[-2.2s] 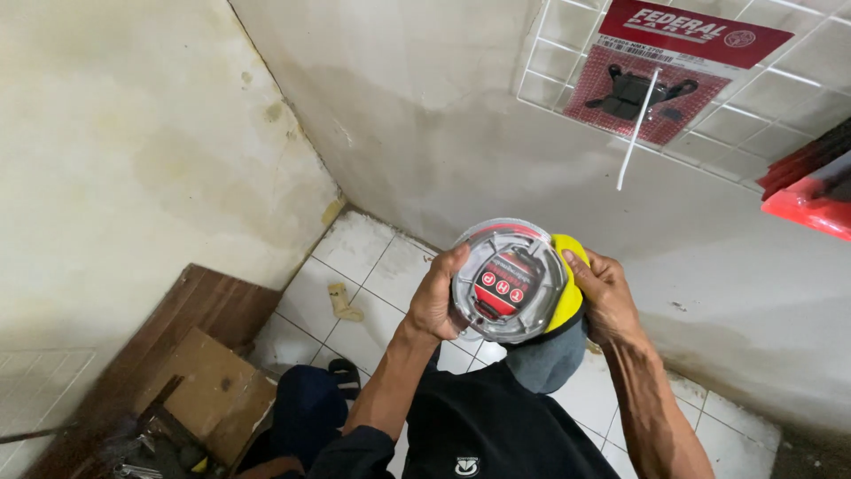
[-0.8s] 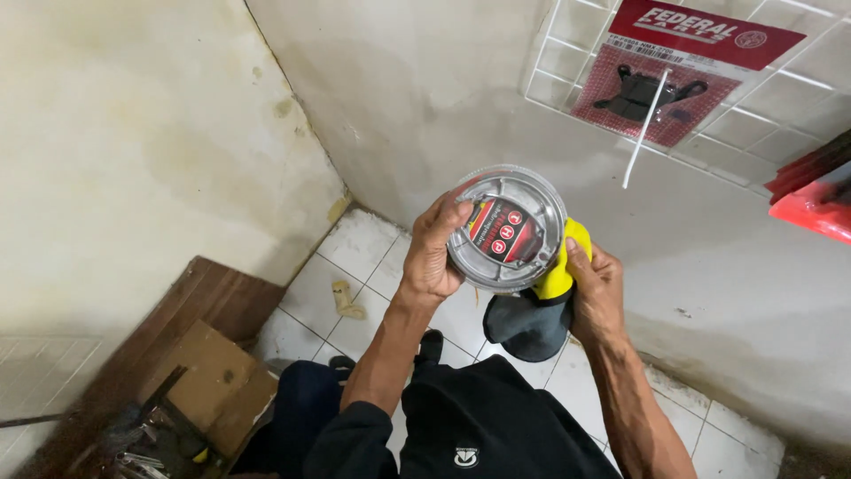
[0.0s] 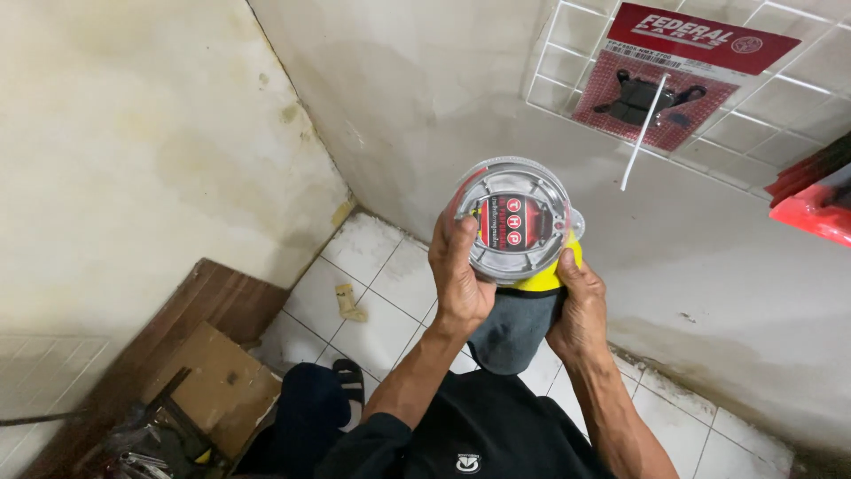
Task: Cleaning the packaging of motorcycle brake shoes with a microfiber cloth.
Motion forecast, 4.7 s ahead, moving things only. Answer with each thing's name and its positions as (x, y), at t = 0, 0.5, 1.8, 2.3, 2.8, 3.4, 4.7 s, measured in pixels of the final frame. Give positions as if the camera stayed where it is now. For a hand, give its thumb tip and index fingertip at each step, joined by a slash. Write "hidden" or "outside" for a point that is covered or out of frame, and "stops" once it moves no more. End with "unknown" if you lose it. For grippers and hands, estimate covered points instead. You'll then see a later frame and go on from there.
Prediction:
round clear plastic brake shoe package: (512, 221) (527, 238) (584, 286) (600, 288) (615, 292) (613, 278) (598, 339)
yellow and gray microfiber cloth: (525, 306) (582, 289) (627, 319) (599, 322) (622, 307) (611, 307) (644, 320)
left hand: (470, 215)/(462, 189) (490, 225)/(501, 199) (584, 295)/(577, 264) (578, 301)/(581, 280) (595, 304)/(601, 283) (582, 274)/(592, 277) (572, 300)/(608, 292)
right hand: (565, 249)/(547, 250) (597, 229)/(592, 239) (648, 310)/(649, 303) (607, 324)/(607, 302) (608, 322)/(622, 291) (591, 314)/(601, 297) (619, 324)/(629, 309)

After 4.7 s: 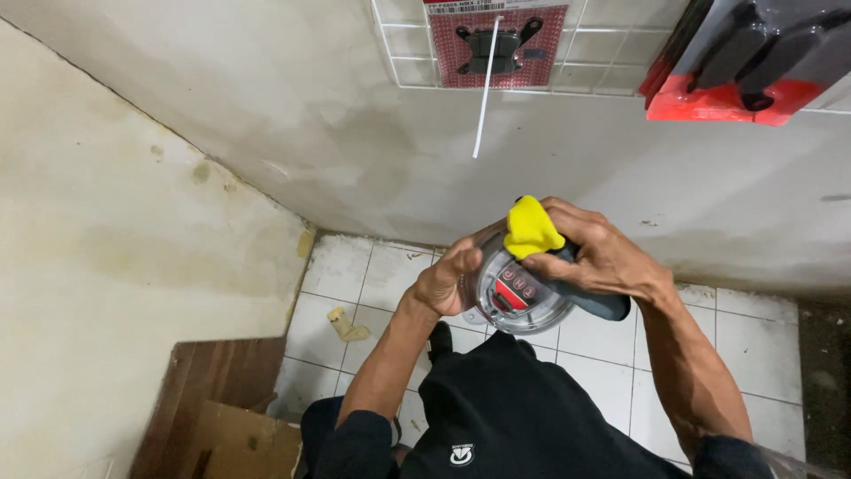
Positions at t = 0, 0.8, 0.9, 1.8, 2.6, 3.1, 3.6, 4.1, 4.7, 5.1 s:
round clear plastic brake shoe package: (523, 279) (489, 235) (488, 231) (501, 240) (523, 252) (492, 225) (545, 239) (544, 254) (544, 273) (539, 261)
yellow and gray microfiber cloth: (548, 246) (546, 243) (544, 248) (547, 253) (568, 249) (537, 307) (579, 325) (574, 333) (683, 294) (529, 279)
left hand: (481, 257)/(518, 229) (475, 233)/(456, 190) (471, 231)/(448, 191) (464, 242)/(466, 193) (492, 267)/(497, 198) (470, 236)/(451, 195) (503, 240)/(482, 200) (569, 285)/(516, 204) (493, 249)/(531, 252) (474, 245)/(516, 245)
right hand: (527, 260)/(531, 242) (549, 216)/(546, 210) (552, 230)/(547, 225) (534, 256)/(525, 243) (535, 243)/(537, 233) (579, 246)/(564, 253) (608, 260)/(601, 262) (565, 280)/(563, 279) (751, 256)/(795, 255) (517, 310)/(516, 279)

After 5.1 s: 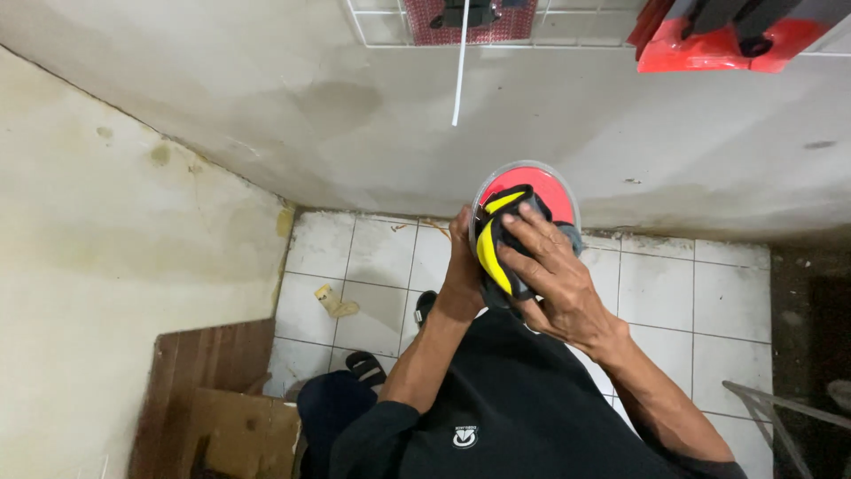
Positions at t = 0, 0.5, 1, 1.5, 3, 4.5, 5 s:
round clear plastic brake shoe package: (525, 224) (537, 234) (529, 230) (527, 237) (512, 233) (503, 231) (509, 235)
yellow and gray microfiber cloth: (516, 246) (526, 245) (543, 252) (549, 240) (530, 232) (533, 242) (516, 237)
left hand: (456, 211)/(500, 208) (461, 219)/(503, 223) (474, 235)/(493, 222) (463, 226)/(491, 228) (443, 219)/(485, 222) (440, 218)/(484, 222) (452, 223)/(492, 227)
right hand: (505, 280)/(503, 247) (523, 278)/(508, 244) (542, 278)/(524, 258) (532, 272)/(520, 244) (516, 267)/(491, 243) (527, 276)/(491, 252) (532, 245)/(492, 212)

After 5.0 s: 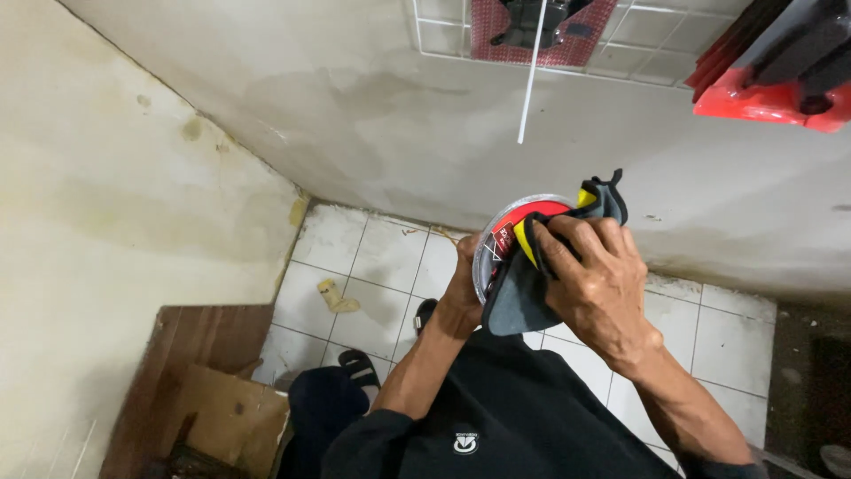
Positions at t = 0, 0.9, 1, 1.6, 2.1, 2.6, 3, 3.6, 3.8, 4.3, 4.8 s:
round clear plastic brake shoe package: (531, 255) (526, 258) (523, 254) (525, 255) (526, 263) (548, 271) (539, 260) (544, 269) (529, 265) (544, 273) (533, 258)
yellow and gray microfiber cloth: (548, 255) (551, 244) (549, 251) (557, 249) (591, 233) (561, 266) (561, 279) (567, 264) (603, 241) (562, 265) (584, 279)
left hand: (476, 236)/(515, 246) (461, 231)/(509, 238) (458, 232)/(503, 237) (464, 233)/(510, 243) (471, 235)/(521, 244) (488, 240)/(534, 249) (476, 234)/(520, 243) (480, 241)/(524, 254) (476, 238)/(519, 248) (486, 240)/(527, 250) (474, 231)/(522, 244)
right hand: (562, 265)/(528, 228) (528, 269)/(529, 237) (510, 291)/(514, 257) (550, 284)/(523, 260) (583, 247)/(555, 225) (563, 260)/(538, 238) (567, 287)/(541, 268) (557, 283)/(528, 271) (592, 244)/(566, 234) (556, 267)/(535, 250) (574, 297)/(552, 285)

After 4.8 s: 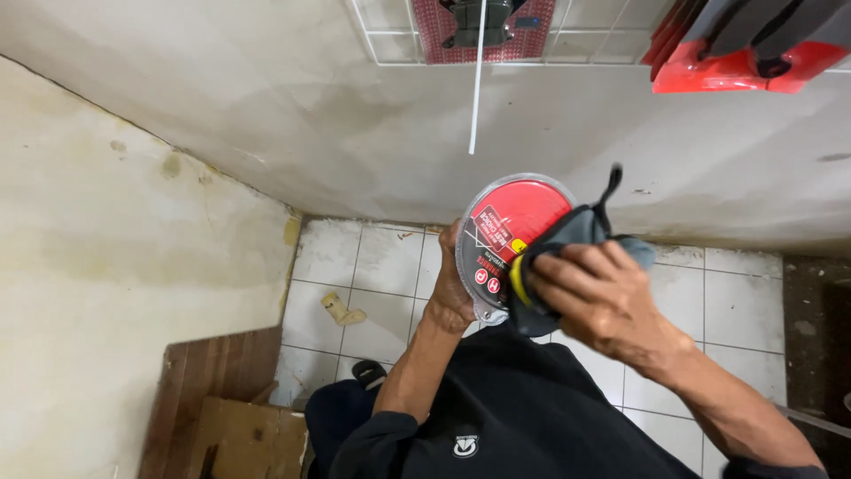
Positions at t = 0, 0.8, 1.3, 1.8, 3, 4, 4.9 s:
round clear plastic brake shoe package: (519, 243) (529, 259) (546, 245) (531, 243) (532, 256) (534, 244) (543, 246)
yellow and gray microfiber cloth: (566, 263) (570, 226) (547, 272) (567, 255) (586, 224) (570, 259) (565, 251)
left hand: (456, 223)/(506, 230) (467, 236)/(509, 240) (481, 220)/(523, 229) (466, 222)/(509, 226) (468, 227)/(511, 234) (469, 217)/(514, 229) (477, 219)/(524, 232)
right hand: (558, 283)/(535, 272) (563, 234)/(541, 228) (543, 277)/(517, 265) (566, 270)/(541, 253) (582, 234)/(558, 220) (580, 266)/(555, 251) (556, 275)/(530, 263)

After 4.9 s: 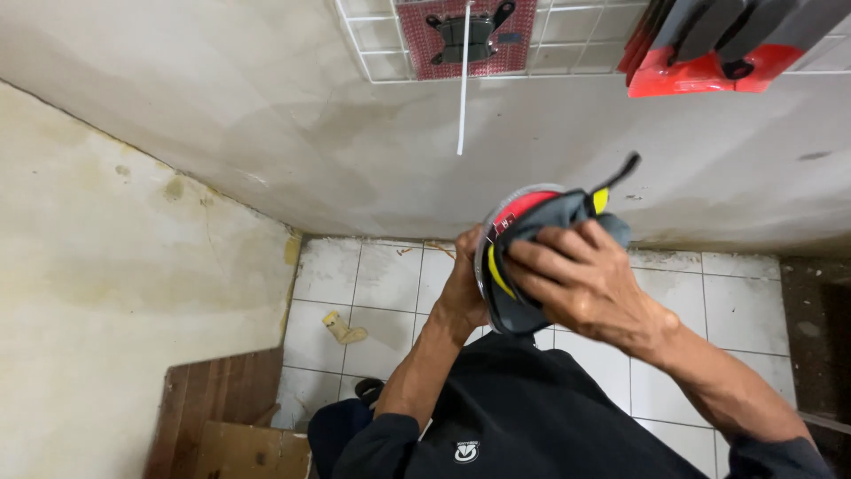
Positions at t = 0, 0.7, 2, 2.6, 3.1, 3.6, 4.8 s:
round clear plastic brake shoe package: (532, 253) (538, 255) (527, 259) (514, 254) (511, 242) (522, 251) (531, 261)
yellow and gray microfiber cloth: (545, 253) (533, 256) (553, 251) (567, 264) (587, 275) (563, 273) (572, 232)
right hand: (537, 275)/(514, 266) (537, 255)/(515, 243) (544, 281)/(527, 260) (567, 280)/(546, 264) (576, 278)/(557, 265) (565, 277)/(543, 261) (574, 236)/(559, 228)

